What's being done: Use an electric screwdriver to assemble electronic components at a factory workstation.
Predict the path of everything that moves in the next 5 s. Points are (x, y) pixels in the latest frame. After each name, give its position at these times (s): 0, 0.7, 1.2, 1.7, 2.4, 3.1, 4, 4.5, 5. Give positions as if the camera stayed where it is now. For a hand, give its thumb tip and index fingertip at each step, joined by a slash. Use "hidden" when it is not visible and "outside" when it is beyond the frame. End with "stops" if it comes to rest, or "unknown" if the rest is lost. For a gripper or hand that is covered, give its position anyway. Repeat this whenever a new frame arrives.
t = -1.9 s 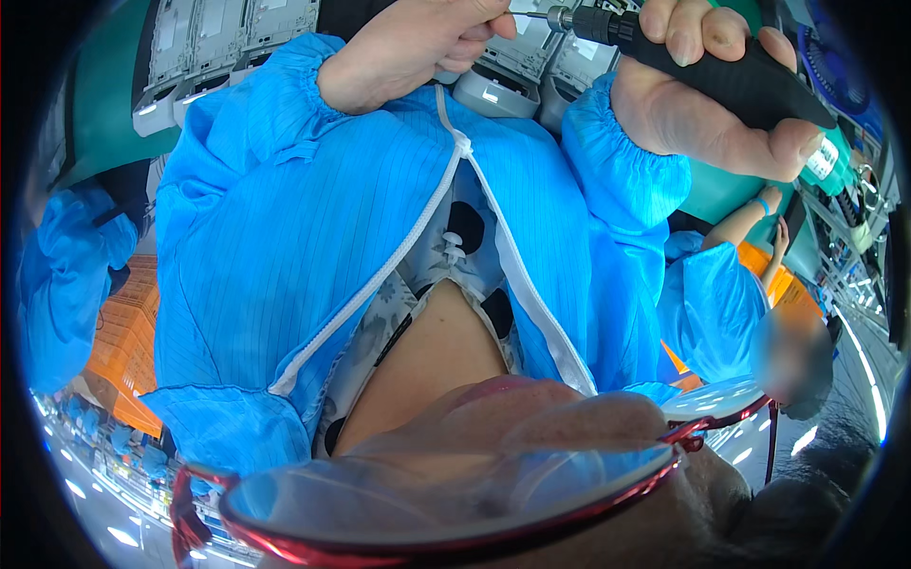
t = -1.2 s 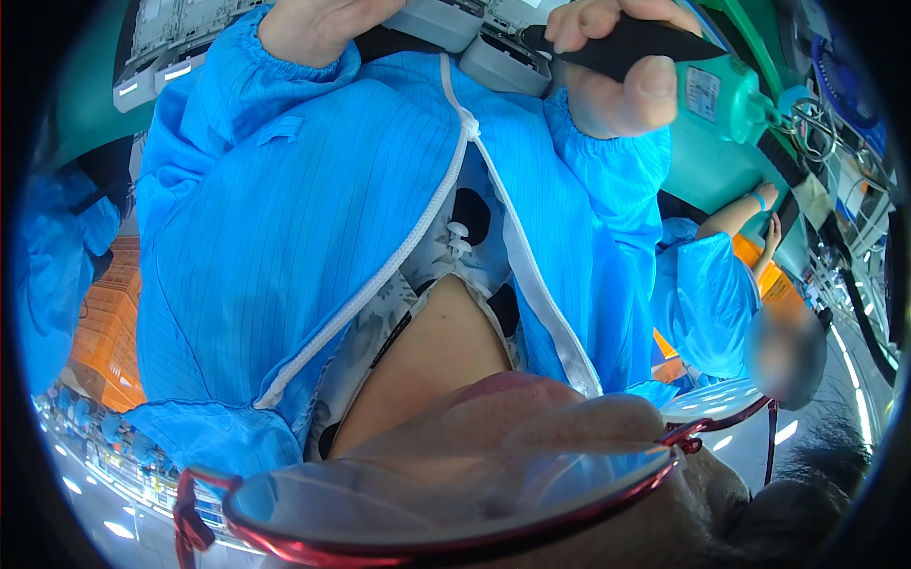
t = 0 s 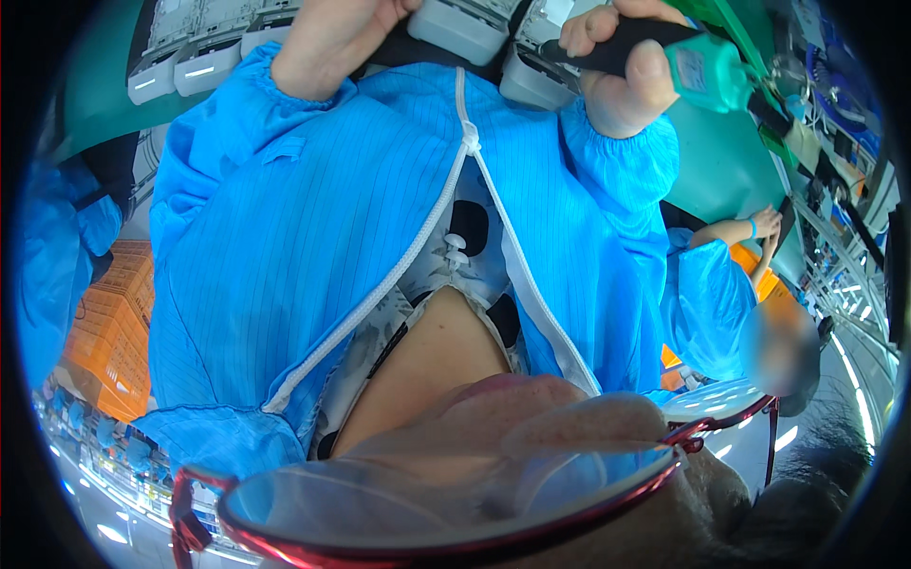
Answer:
black and green electric screwdriver: (648, 51) outside outside outside outside outside outside outside outside
left hand: outside outside outside/(479, 2) outside outside outside unknown

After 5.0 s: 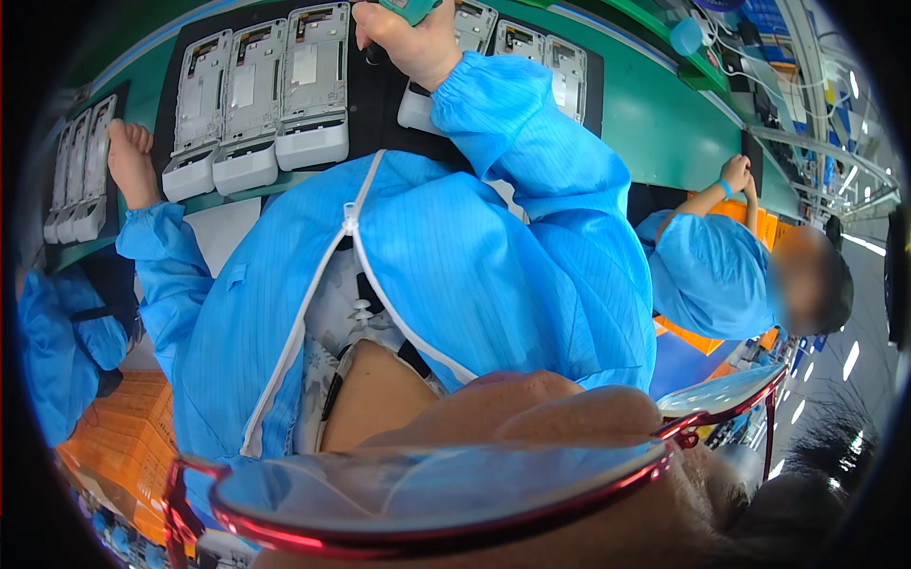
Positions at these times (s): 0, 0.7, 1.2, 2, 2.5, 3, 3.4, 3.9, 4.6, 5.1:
black and green electric screwdriver: (399, 11) outside outside (491, 3) outside outside outside outside outside (476, 66)
left hand: (120, 117)/(128, 144) (137, 92)/(144, 125) outside outside/(385, 31) (295, 4)/(341, 33) (302, 42)/(316, 63) (297, 42)/(311, 63) (303, 38)/(313, 58) (319, 37)/(325, 66) (329, 61)/(361, 49)
right hand: (348, 13)/outside outside outside (567, 0)/outside outside outside outside outside outside (515, 75)/(477, 17)

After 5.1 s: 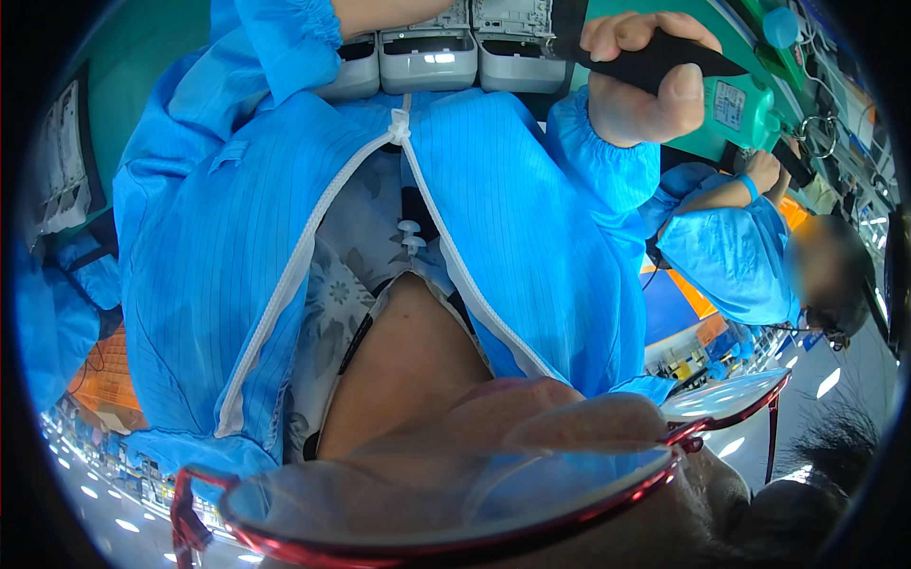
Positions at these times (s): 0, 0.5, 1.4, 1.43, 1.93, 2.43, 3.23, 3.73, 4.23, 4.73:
black and green electric screwdriver: (669, 67) (662, 50) (657, 88) (661, 85) (637, 34) (615, 46) (600, 46) (597, 45) (627, 33) hidden
left hand: outside outside (456, 2)/outside (457, 0)/outside (480, 21)/(519, 22) (478, 44)/(514, 42) (481, 52)/(515, 54) (485, 53)/(515, 54) (513, 43)/(538, 38) (500, 38)/(568, 61)
right hand: (704, 93)/(679, 20) (703, 77)/(685, 19) (672, 112)/(666, 37) (679, 108)/(670, 36) (672, 37)/outside (642, 49)/(617, 15) (618, 48)/(600, 16) (588, 39)/(585, 12) (636, 34)/(619, 6) unknown

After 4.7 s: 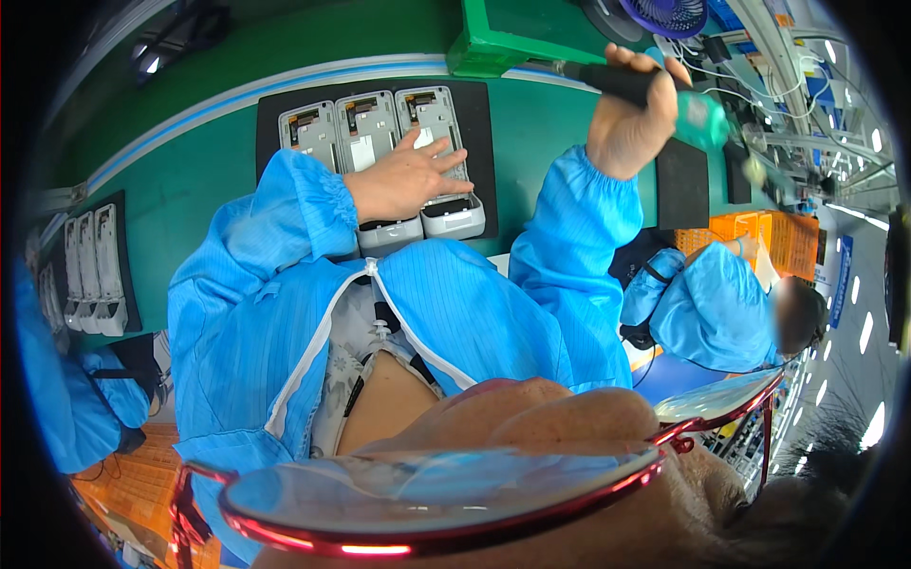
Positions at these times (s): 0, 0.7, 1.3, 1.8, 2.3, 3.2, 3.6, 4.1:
black and green electric screwdriver: (641, 90) (570, 23) (487, 93) (469, 118) (438, 133) (440, 129) (434, 127) (424, 129)
left hand: (416, 187)/(464, 187) (413, 192)/(453, 192) (370, 110)/(390, 116) (331, 144)/(340, 151) (353, 160)/(364, 166) (346, 165)/(356, 176) (342, 157)/(356, 176) (340, 158)/(356, 178)
right hand: (664, 83)/(670, 64) (592, 8)/(589, 5) (518, 74)/(509, 60) (493, 83)/(476, 66) (463, 102)/(444, 85) (471, 102)/(445, 83) (479, 99)/(437, 79) (467, 99)/(425, 77)

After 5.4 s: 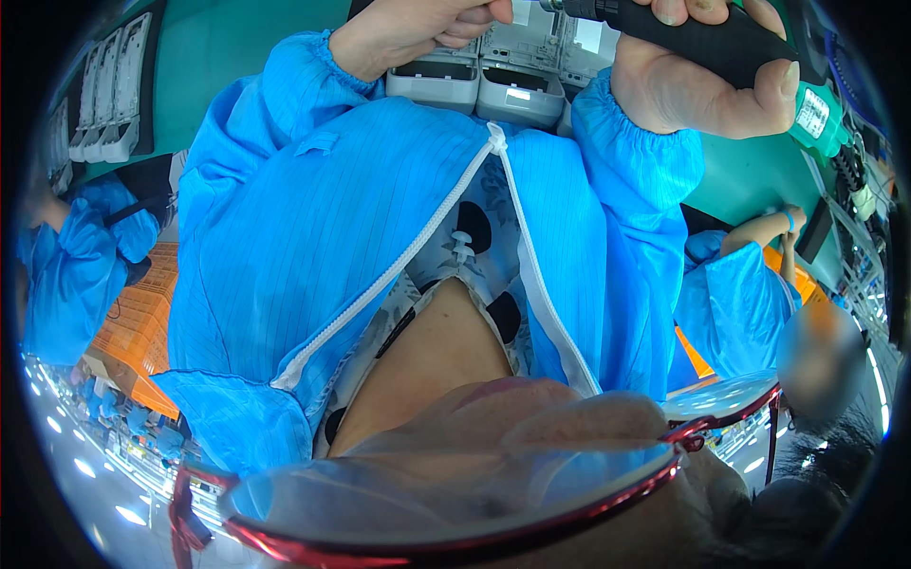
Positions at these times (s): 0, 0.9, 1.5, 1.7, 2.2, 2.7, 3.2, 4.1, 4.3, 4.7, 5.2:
black and green electric screwdriver: (719, 47) (702, 96) (660, 97) (658, 93) (633, 90) (653, 90) (667, 14) (660, 19) (662, 37) (563, 51) (543, 44)
left hand: outside/(497, 21) outside outside outside outside outside/(446, 2) outside/(461, 5) outside/(467, 5) outside (439, 2)/outside (441, 4)/outside
right hand: (809, 100)/outside (785, 151)/(755, 41) (703, 112)/(686, 46) (731, 132)/(711, 66) (633, 87)/(629, 44) (696, 132)/(651, 40) unknown

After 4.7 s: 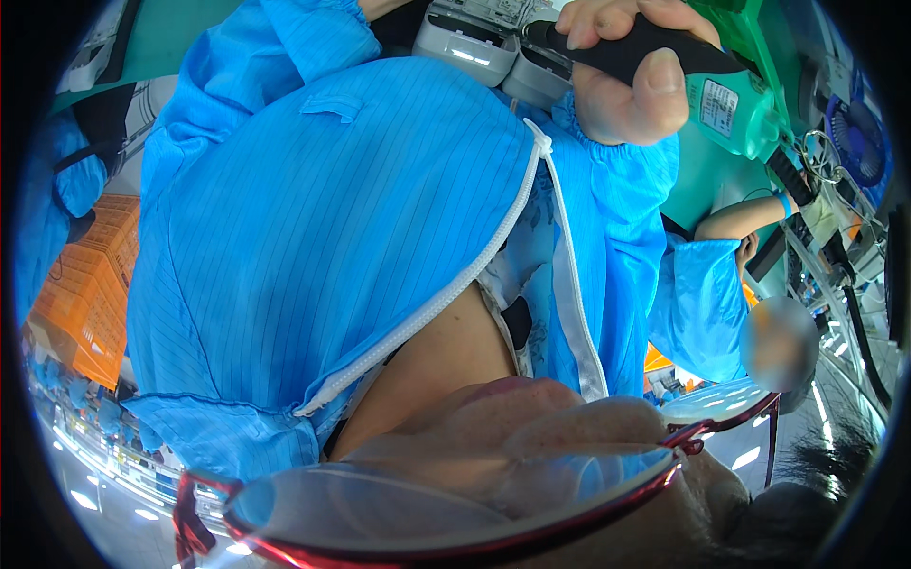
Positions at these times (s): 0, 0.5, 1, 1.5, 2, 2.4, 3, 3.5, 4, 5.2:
black and green electric screwdriver: (655, 60) (641, 48) (634, 33) (751, 176) (722, 144) (728, 174) (729, 224) (717, 62) hidden hidden
gray plastic device housing: (470, 31) (470, 31) (470, 31) (470, 31) (470, 31) (537, 2) (600, 68) (600, 68) hidden hidden
left hand: outside outside outside outside outside outside (553, 28)/(541, 25) outside (85, 106)/(98, 127) (62, 139)/(76, 155)
right hand: (662, 76)/(656, 9) (647, 64)/(639, 1) (632, 39)/outside (783, 210)/(788, 181) (750, 149)/(745, 123) (750, 176)/(757, 162) (753, 225)/(749, 206) (778, 63)/(758, 27) unknown

